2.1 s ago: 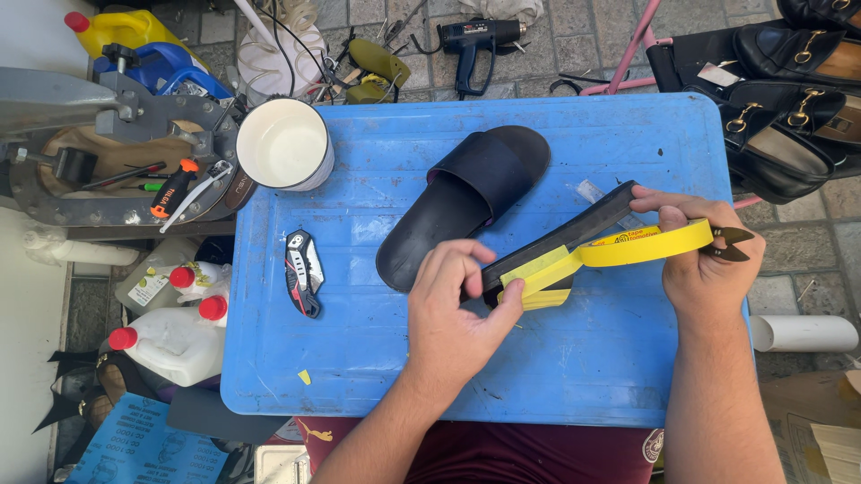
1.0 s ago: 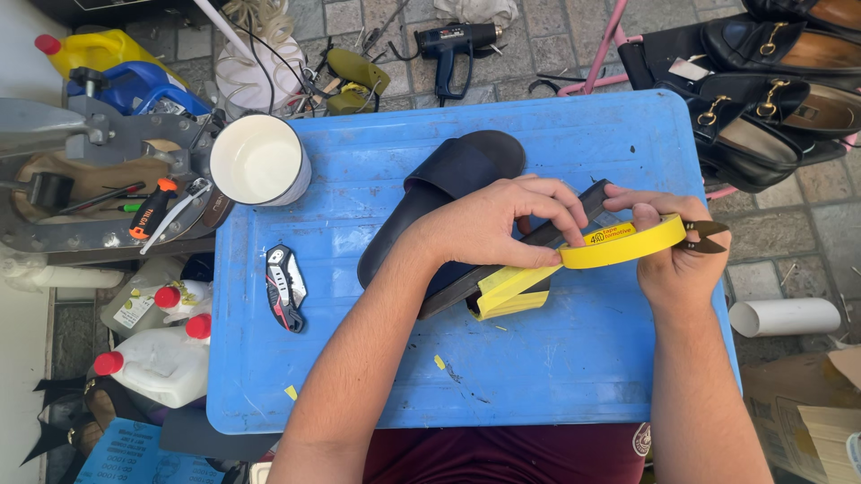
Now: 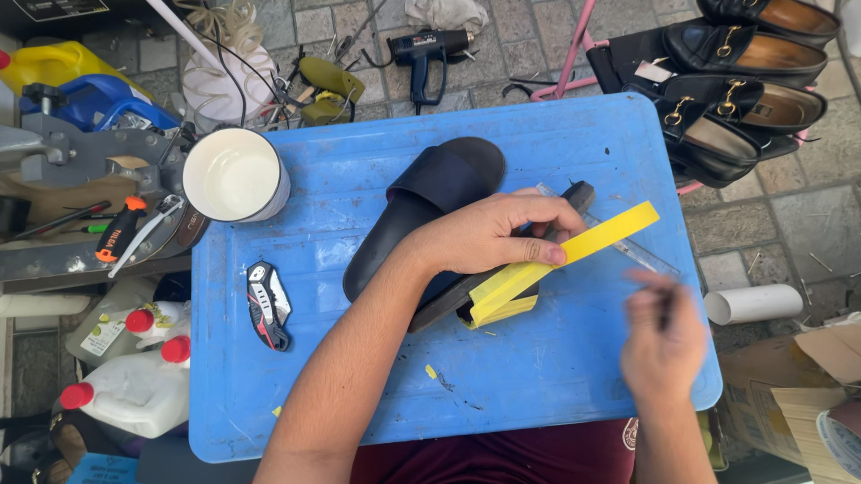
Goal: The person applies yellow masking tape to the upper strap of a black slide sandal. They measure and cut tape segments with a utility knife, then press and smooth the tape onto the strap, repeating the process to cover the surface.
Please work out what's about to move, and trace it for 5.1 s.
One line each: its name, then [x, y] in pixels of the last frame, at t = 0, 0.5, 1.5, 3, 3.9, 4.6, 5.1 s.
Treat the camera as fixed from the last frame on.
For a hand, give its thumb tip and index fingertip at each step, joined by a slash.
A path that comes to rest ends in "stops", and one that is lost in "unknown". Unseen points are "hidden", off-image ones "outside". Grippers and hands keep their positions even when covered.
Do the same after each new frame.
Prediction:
roll of yellow masking tape: [608, 233] [614, 233] [615, 207] [609, 251] stops
black thread snips: [666, 309] [575, 329] [640, 309] [556, 312] [575, 275] [566, 273] [574, 271]
left hand: [564, 262]/[583, 243] [568, 267]/[584, 244] [569, 242]/[587, 219] [471, 274]/[480, 267] stops
right hand: [634, 294]/[633, 271] [585, 315]/[549, 319] [604, 294]/[617, 308] [528, 280]/[538, 265] [552, 258]/[548, 264] [544, 263]/[540, 268] [541, 261]/[536, 263]

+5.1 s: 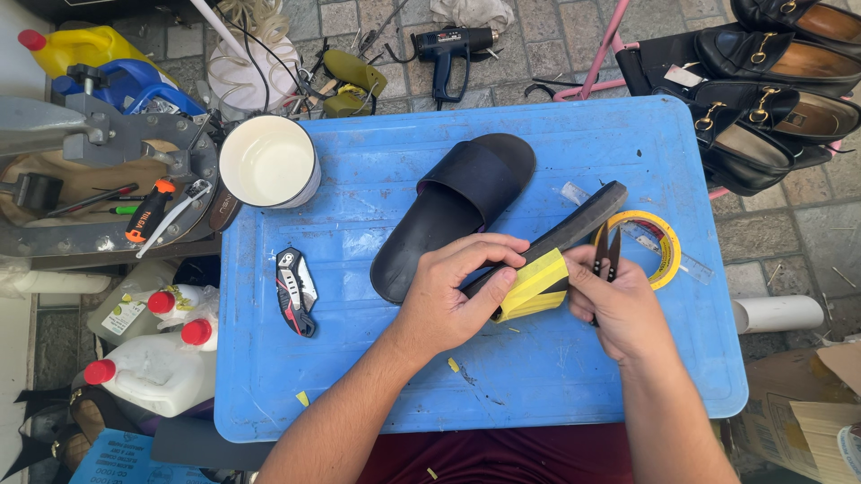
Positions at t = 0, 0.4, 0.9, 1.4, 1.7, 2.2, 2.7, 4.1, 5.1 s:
black thread snips: [604, 269] [610, 281] [602, 276] [596, 287] stops
left hand: [511, 272]/[518, 262] [512, 273]/[515, 260] [503, 265]/[510, 256] [499, 318]/[484, 310] [489, 313]/[482, 313] [490, 316]/[478, 324] [496, 328]/[488, 311] [515, 306]/[522, 320] [506, 305]/[515, 302]
right hand: [570, 259]/[565, 260] [569, 269]/[561, 268] [571, 268]/[558, 272] [563, 271]/[553, 270] stops

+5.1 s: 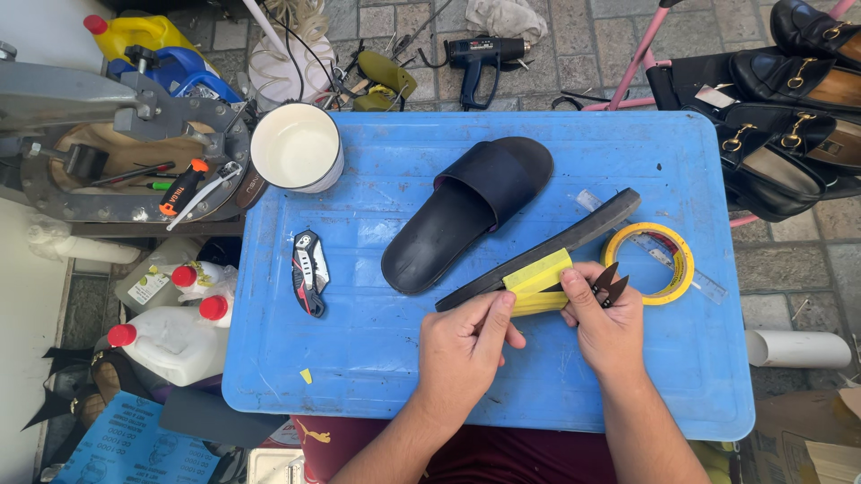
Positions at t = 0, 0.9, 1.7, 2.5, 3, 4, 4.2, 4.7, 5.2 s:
black slide sandal with yellow-taped strap: [537, 261] [516, 234] stops
roll of yellow masking tape: [648, 263] [648, 263] [591, 293] [591, 318] [584, 310] [641, 313] [628, 301] [652, 264] [628, 198]
black thread snips: [604, 290] [630, 299] [666, 361] [650, 396] [619, 376] [656, 360] [665, 357] [665, 257] [665, 159]
left hand: [509, 299]/[520, 299] [492, 274]/[496, 271] [572, 365]/[563, 327] [582, 343]/[575, 328] [565, 333]/[565, 317] [575, 340]/[583, 353] [578, 343]/[579, 345] [562, 278]/[562, 278] [503, 250]/[494, 249]
right hand: [571, 274]/[558, 276] [581, 284]/[592, 268] [611, 334]/[627, 311] [591, 366]/[611, 348] [580, 354]/[591, 334] [616, 336]/[621, 329] [634, 312]/[648, 309] [612, 225]/[619, 209] [627, 170]/[619, 181]

